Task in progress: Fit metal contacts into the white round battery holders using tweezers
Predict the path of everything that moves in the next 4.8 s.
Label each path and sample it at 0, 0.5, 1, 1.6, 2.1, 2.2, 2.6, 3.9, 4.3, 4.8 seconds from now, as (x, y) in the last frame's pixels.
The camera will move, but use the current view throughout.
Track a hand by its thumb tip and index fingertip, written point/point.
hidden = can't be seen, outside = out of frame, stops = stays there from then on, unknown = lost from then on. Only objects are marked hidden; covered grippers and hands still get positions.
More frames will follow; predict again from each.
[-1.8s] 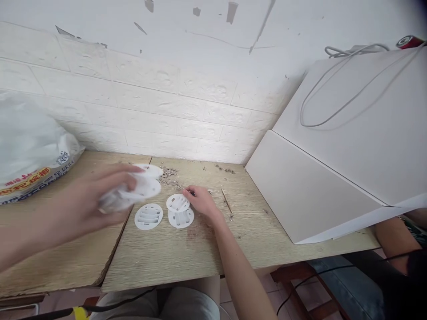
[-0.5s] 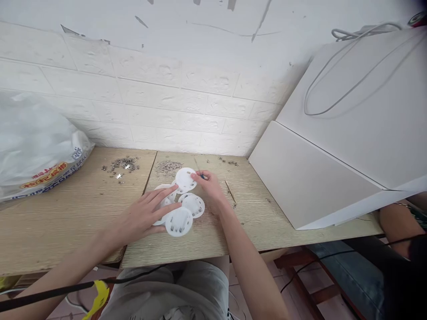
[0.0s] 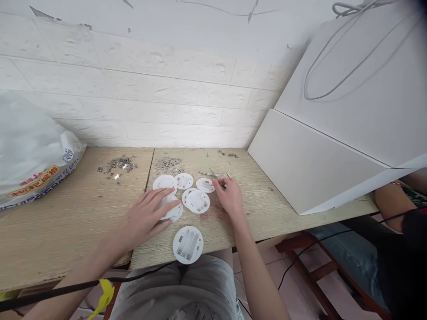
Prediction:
thin metal tool with dark blue handle: (219, 180) (194, 243) (206, 220) (228, 207) (227, 192) (197, 170) hidden (192, 163) stops
white round battery holder: hidden (151, 221) (136, 222) (129, 222) (115, 211) (111, 207) hidden (168, 177) stops
white round battery holder: (188, 244) (187, 246) (192, 225) stops
left hand: (169, 217)/(180, 203) (160, 226)/(169, 209) (147, 226)/(155, 209) (142, 225)/(147, 206) unknown
right hand: (215, 180)/(217, 185) (192, 250)/(189, 246) (203, 219)/(199, 215) (234, 203)/(223, 202) (226, 189)/(217, 189) (193, 173)/(191, 176) (183, 169)/(182, 171) (183, 171)/(184, 171) (183, 172)/(183, 173) (180, 175)/(180, 175)

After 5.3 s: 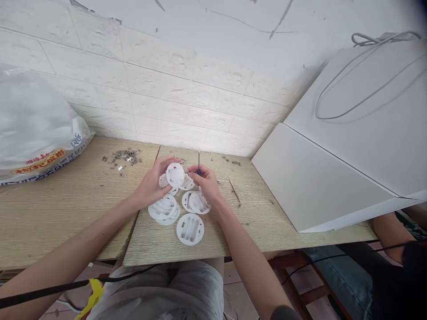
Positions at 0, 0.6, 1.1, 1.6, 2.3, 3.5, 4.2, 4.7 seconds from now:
thin metal tool with dark blue handle: (199, 166) (196, 166) (197, 168) (199, 166) (195, 166) (186, 168) (188, 165) (190, 168)
white round battery holder: (175, 175) (178, 178) (180, 180) (178, 177) (174, 178) (165, 177) (172, 176) (178, 180)
left hand: (177, 183)/(176, 158) (177, 186)/(180, 159) (177, 189)/(182, 161) (175, 185)/(183, 166) (176, 179)/(182, 177) (178, 176)/(177, 180) (181, 187)/(174, 160) (185, 194)/(185, 166)
right hand: (190, 173)/(188, 171) (188, 175)/(185, 173) (188, 175)/(187, 174) (189, 173)/(188, 171) (186, 173)/(184, 173) (180, 176)/(178, 176) (184, 172)/(186, 176) (187, 175)/(187, 178)

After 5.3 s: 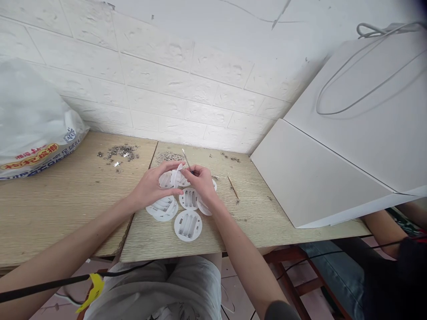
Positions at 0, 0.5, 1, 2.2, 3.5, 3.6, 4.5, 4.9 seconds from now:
thin metal tool with dark blue handle: (189, 165) (186, 165) (184, 165) (188, 175) (184, 175) (184, 177) (187, 174) (191, 173)
white round battery holder: (177, 177) (174, 175) (174, 173) (165, 161) (165, 173) (164, 173) (158, 172) (155, 169)
left hand: (183, 193)/(182, 163) (183, 188)/(179, 162) (181, 185)/(179, 165) (163, 158)/(174, 157) (173, 172)/(174, 161) (172, 172)/(173, 163) (172, 170)/(168, 166) (167, 165)/(165, 160)
right hand: (183, 169)/(185, 176) (183, 169)/(180, 176) (183, 169)/(179, 176) (185, 174)/(176, 173) (184, 176)/(176, 176) (183, 176)/(176, 177) (185, 174)/(184, 181) (191, 173)/(190, 179)

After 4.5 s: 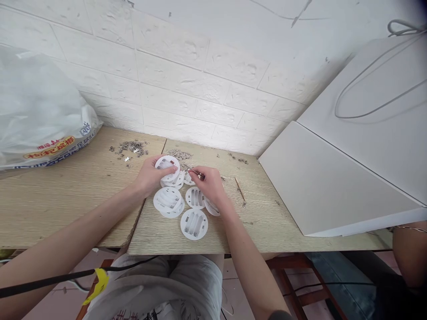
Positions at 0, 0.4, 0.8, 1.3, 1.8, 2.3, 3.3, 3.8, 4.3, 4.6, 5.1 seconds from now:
thin metal tool with dark blue handle: (195, 172) (199, 171) (195, 178) (191, 174) (192, 171) (190, 168) (190, 169) (197, 166) stops
white round battery holder: (167, 169) (165, 166) (166, 167) (165, 165) (165, 165) (170, 171) (169, 171) (175, 169) (180, 172) (181, 174) (182, 176)
left hand: (181, 168)/(176, 163) (176, 163)/(175, 157) (178, 164)/(176, 159) (177, 164)/(174, 158) (177, 162)/(175, 156) (182, 163)/(181, 167) (182, 167)/(180, 169) (186, 178)/(184, 161) (189, 188)/(190, 157) (189, 190)/(192, 161) (191, 192)/(193, 161)
right hand: (193, 172)/(192, 179) (198, 172)/(197, 178) (194, 178)/(196, 183) (198, 185)/(196, 184) (195, 176)/(194, 179) (185, 165)/(180, 164) (183, 168)/(182, 169) (189, 168)/(190, 172) (192, 172)/(193, 176) stops

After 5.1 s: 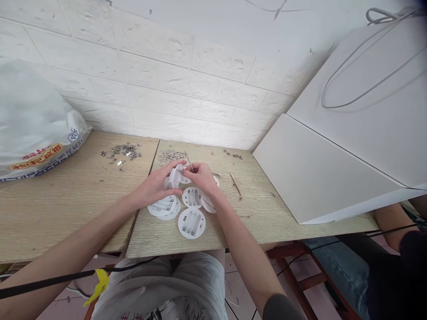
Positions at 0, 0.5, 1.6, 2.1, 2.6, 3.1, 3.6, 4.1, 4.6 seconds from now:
thin metal tool with dark blue handle: (191, 165) (191, 166) (191, 164) (193, 164) (186, 167) (183, 169) (186, 165) hidden hidden
white round battery holder: (175, 176) (175, 175) (173, 173) (172, 171) (168, 180) (163, 173) (160, 175) (159, 170) (160, 170)
left hand: (186, 192)/(187, 161) (185, 189)/(184, 160) (184, 189)/(179, 159) (177, 170)/(178, 160) (177, 174)/(177, 168) (173, 172)/(175, 168) (164, 166)/(168, 165) stops
right hand: (184, 172)/(187, 176) (182, 170)/(184, 174) (181, 167)/(183, 169) (181, 166)/(184, 170) (172, 171)/(177, 172) (170, 170)/(176, 173) (186, 163)/(179, 164) (182, 172)/(171, 167) (176, 172)/(168, 171)

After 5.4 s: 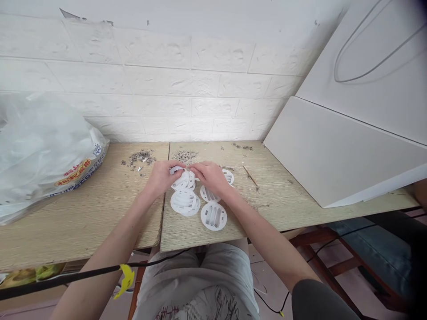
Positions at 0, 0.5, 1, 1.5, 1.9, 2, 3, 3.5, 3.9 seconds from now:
white round battery holder: (177, 172) (178, 172) (178, 172) (178, 172) (179, 172) (179, 172) (184, 175) (187, 165) (185, 166)
left hand: (182, 170)/(186, 168) (183, 170)/(186, 168) (183, 171)/(187, 168) (183, 171)/(187, 168) (183, 171)/(187, 169) (183, 171)/(187, 169) (189, 166)/(185, 161) (184, 158)/(191, 159) (181, 155)/(187, 162)
right hand: (191, 169)/(188, 169) (192, 170)/(189, 171) (192, 171)/(189, 171) (192, 170)/(190, 172) (193, 170)/(190, 172) (193, 170)/(190, 172) (192, 167)/(194, 172) (196, 163)/(197, 169) (200, 166)/(193, 167)

